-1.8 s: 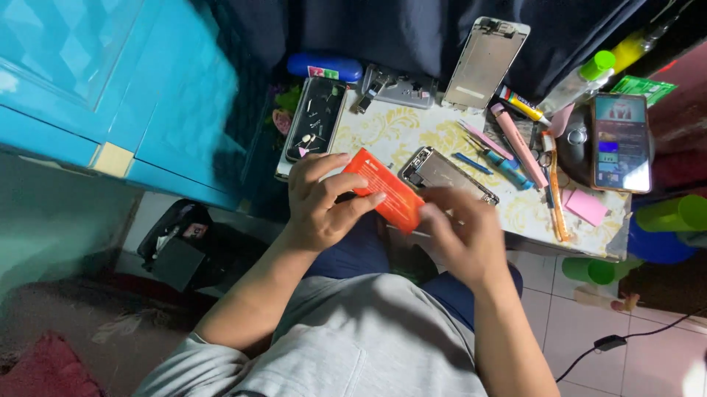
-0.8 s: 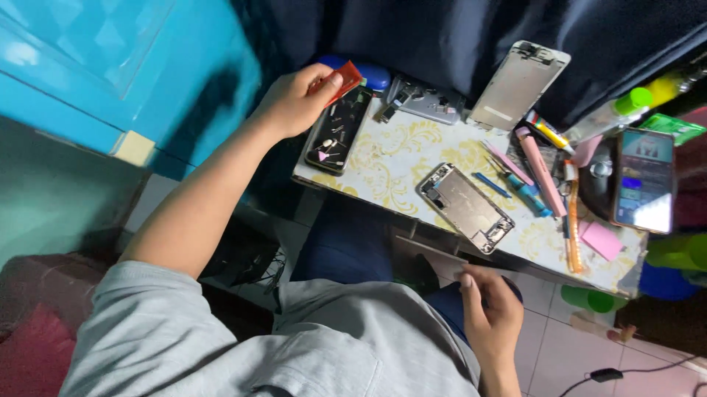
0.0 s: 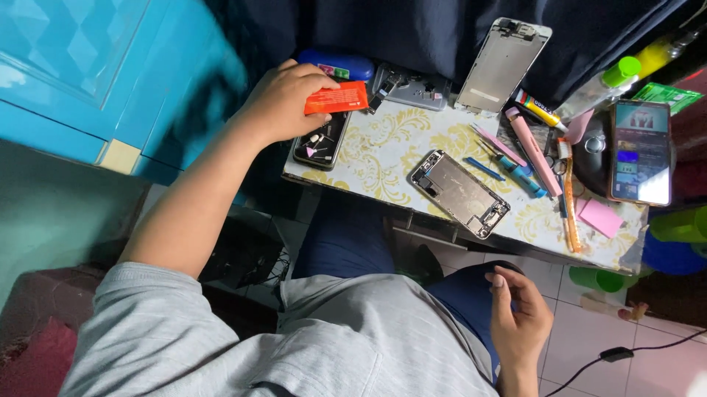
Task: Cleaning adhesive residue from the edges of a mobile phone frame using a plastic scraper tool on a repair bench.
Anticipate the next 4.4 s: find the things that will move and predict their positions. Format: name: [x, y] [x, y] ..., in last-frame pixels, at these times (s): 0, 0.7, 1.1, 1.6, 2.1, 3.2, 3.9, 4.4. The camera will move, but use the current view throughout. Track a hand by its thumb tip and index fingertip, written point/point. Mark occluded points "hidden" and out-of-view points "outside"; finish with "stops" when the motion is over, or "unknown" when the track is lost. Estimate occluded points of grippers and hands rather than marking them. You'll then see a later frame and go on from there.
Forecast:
open metal phone frame: [458, 194] [458, 194] [458, 194] [465, 197] [458, 196] [455, 180] stops
left hand: [327, 120]/[335, 84] [326, 113]/[329, 85] [415, 167]/[410, 141] [459, 222]/[458, 192] [452, 220]/[466, 168] [467, 158]/[452, 176] [478, 159]/[460, 179] [472, 157]/[461, 179]
right hand: [500, 278]/[497, 271] [479, 245]/[485, 233] [469, 236]/[500, 214] [464, 230]/[492, 204] [472, 227]/[524, 191] [472, 174]/[479, 168] [484, 159]/[486, 156] [485, 163]/[480, 167]

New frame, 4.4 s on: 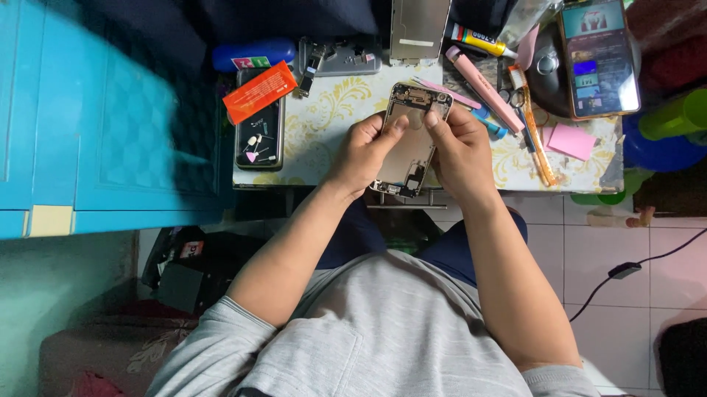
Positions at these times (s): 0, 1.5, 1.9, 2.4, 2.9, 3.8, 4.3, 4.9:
open metal phone frame: [409, 140] [376, 139] [373, 143] [369, 145] [364, 146] [338, 149] [372, 139] [393, 144]
orange toothbrush: [532, 127] [532, 127] [532, 127] [532, 127] [532, 127] [532, 127] [532, 127] [527, 109]
left hand: [410, 115]/[406, 141] [391, 121]/[373, 97] [388, 135]/[381, 99] [365, 156]/[356, 123] [355, 175]/[353, 130] [335, 180]/[333, 145] [371, 164]/[369, 110] [393, 173]/[391, 127]
right hand: [431, 116]/[428, 120] [425, 145]/[422, 139] [425, 146]/[422, 140] [421, 144]/[421, 143] [424, 149]/[426, 152] [421, 161]/[427, 178] [425, 169]/[430, 172] [526, 128]/[528, 117]

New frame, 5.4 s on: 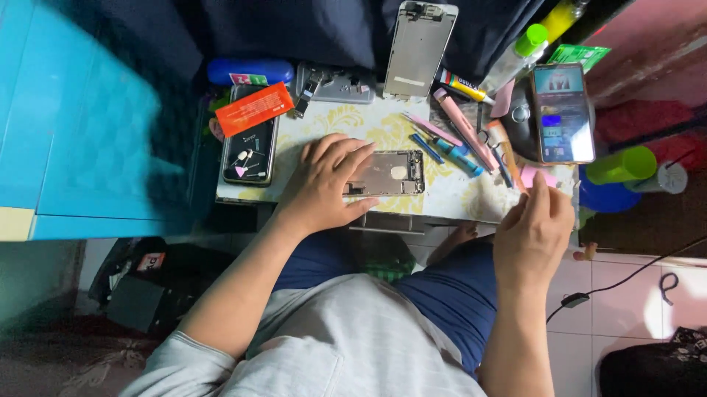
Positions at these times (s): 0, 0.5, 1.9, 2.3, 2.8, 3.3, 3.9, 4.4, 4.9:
orange toothbrush: [517, 176] [445, 192] [441, 182] [440, 189] [439, 196] [427, 219] [425, 213] [441, 225] [417, 228]
left hand: [376, 203]/[376, 146] [389, 196]/[388, 163] [382, 192]/[383, 168] [383, 192]/[382, 168] [385, 195]/[384, 165] [384, 194]/[386, 165] [386, 194]/[387, 164] [358, 203]/[380, 159] [359, 202]/[355, 147]
right hand: [532, 198]/[541, 175] [454, 219]/[455, 191] [454, 216]/[443, 189] [451, 216]/[442, 196] [443, 224]/[440, 205] [432, 246]/[429, 223] [431, 244]/[425, 217] [450, 251]/[442, 235] [425, 251]/[418, 232]

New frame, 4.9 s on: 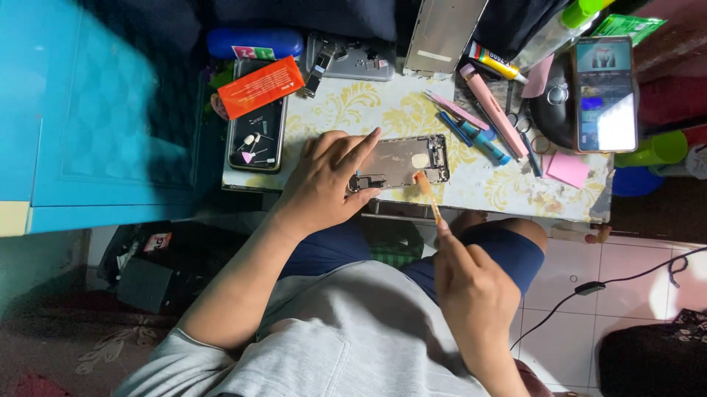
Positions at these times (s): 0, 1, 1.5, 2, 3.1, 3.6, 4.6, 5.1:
open metal phone frame: [398, 162] [395, 162] [395, 159] [395, 160] [395, 150] stops
orange toothbrush: [440, 221] [447, 215] [457, 210] [552, 167] [529, 135] stops
blue precision screwdriver: [477, 140] [477, 140] [477, 140] [477, 140] [514, 148] [454, 146] [420, 150] [430, 150]
right hand: [448, 246]/[441, 226] [456, 242]/[448, 220] [459, 233]/[456, 215] [552, 204]/[561, 179] [530, 149]/[537, 132] [449, 149]/[495, 131] [418, 154]/[422, 141] [447, 145]/[442, 132]

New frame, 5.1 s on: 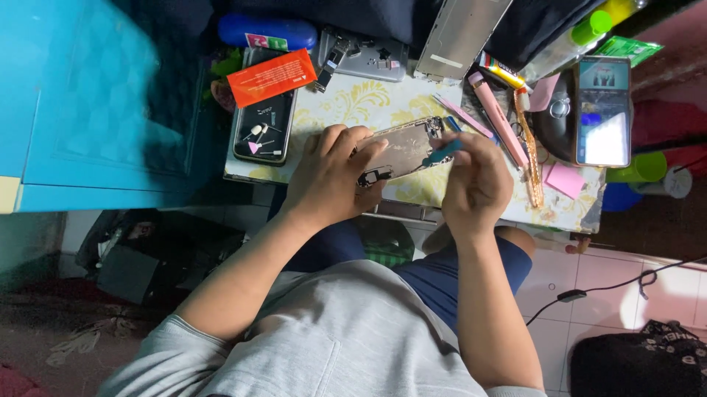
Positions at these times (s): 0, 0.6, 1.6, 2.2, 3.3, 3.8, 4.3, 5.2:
blue precision screwdriver: [439, 156] [437, 153] [455, 144] [457, 146] [462, 145] [462, 146] [462, 146] [533, 169]
left hand: [386, 182]/[382, 149] [384, 177]/[380, 152] [409, 174]/[407, 152] [409, 174]/[405, 154] [418, 169]/[406, 163] [413, 167]/[402, 165] [413, 168]/[403, 164] [385, 108]/[380, 111]
right hand: [456, 153]/[452, 139] [443, 154]/[457, 142] [457, 148]/[489, 128] [455, 147]/[496, 125] [462, 148]/[505, 130] [464, 148]/[507, 129] [462, 147]/[505, 129] [539, 170]/[584, 163]

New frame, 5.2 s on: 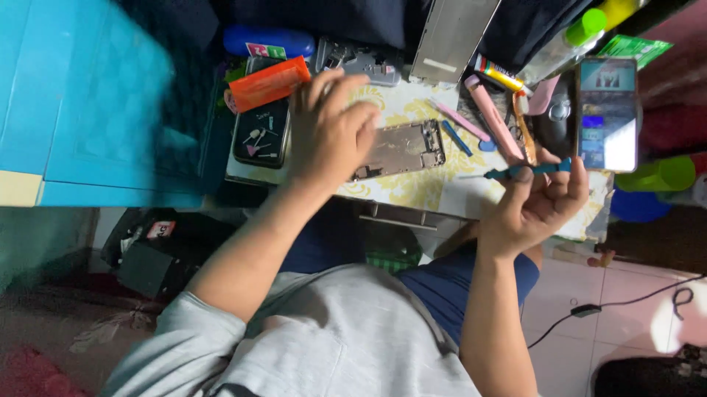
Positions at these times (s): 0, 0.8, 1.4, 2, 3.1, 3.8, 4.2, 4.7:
orange toothbrush: [526, 143] [526, 143] [526, 143] [526, 143] [526, 143] [526, 143] [535, 158] [483, 198]
blue precision screwdriver: [524, 171] [518, 179] [516, 180] [515, 178] [451, 238] [530, 162] stops
left hand: [376, 111]/[371, 114] [365, 66]/[368, 77] [368, 67]/[368, 71] [367, 75]/[359, 82] [402, 236]/[393, 236] [384, 193]/[383, 145] [381, 181]/[376, 134] [374, 180]/[376, 130]
right hand: [532, 173]/[578, 164] [522, 183]/[565, 173] [523, 183]/[565, 174] [522, 183]/[564, 174] [464, 238]/[475, 248] [518, 168]/[543, 182] [544, 195]/[563, 177] [492, 252]/[487, 240]

